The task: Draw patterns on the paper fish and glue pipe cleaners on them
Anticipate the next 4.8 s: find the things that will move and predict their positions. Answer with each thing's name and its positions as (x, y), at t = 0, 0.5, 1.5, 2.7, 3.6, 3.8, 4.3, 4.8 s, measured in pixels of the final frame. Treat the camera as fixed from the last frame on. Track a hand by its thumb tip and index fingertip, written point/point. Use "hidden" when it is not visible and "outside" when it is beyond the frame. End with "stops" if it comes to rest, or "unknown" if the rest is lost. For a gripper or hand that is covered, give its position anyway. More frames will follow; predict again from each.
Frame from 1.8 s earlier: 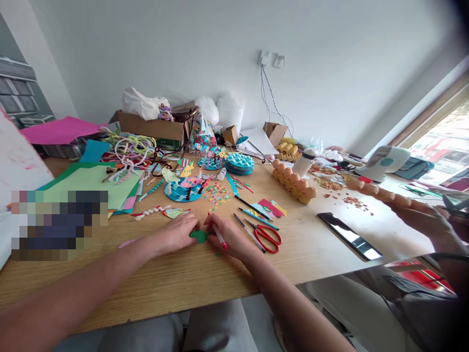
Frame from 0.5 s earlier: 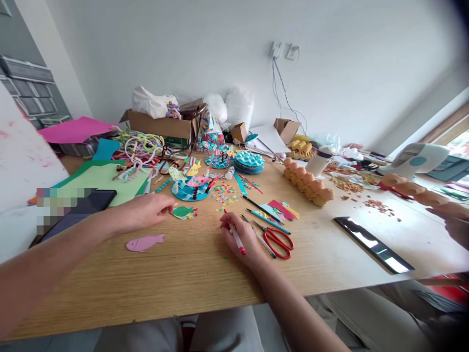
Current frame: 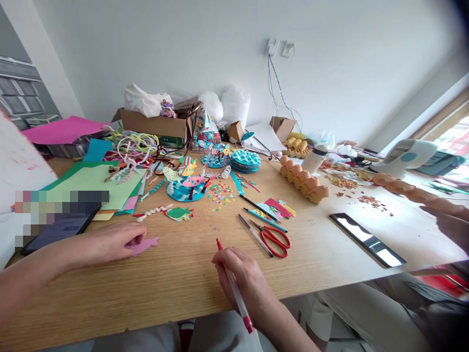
pink paper fish: (142, 245) (142, 245) (200, 237) (207, 221) (206, 225) stops
red pen: (234, 285) (240, 296) (232, 247) (242, 234) (230, 245) stops
left hand: (146, 248)/(133, 248) (145, 246)/(136, 246) (199, 238)/(201, 237) (192, 245)/(203, 249) (191, 252)/(207, 243) stops
right hand: (224, 262)/(212, 269) (229, 271)/(217, 278) (210, 240)/(213, 232) (219, 226)/(214, 229) (212, 238)/(211, 239) stops

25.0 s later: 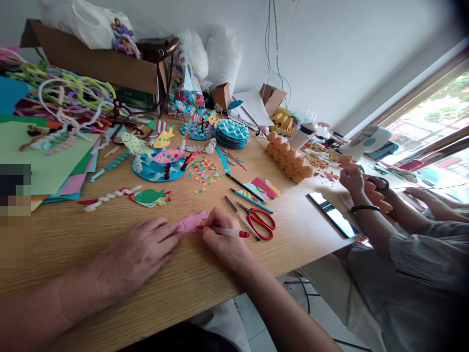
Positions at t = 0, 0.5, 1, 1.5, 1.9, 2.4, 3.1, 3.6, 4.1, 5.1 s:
red pen: (224, 231) (228, 230) (227, 221) (228, 225) (226, 226) (225, 227) (226, 225) stops

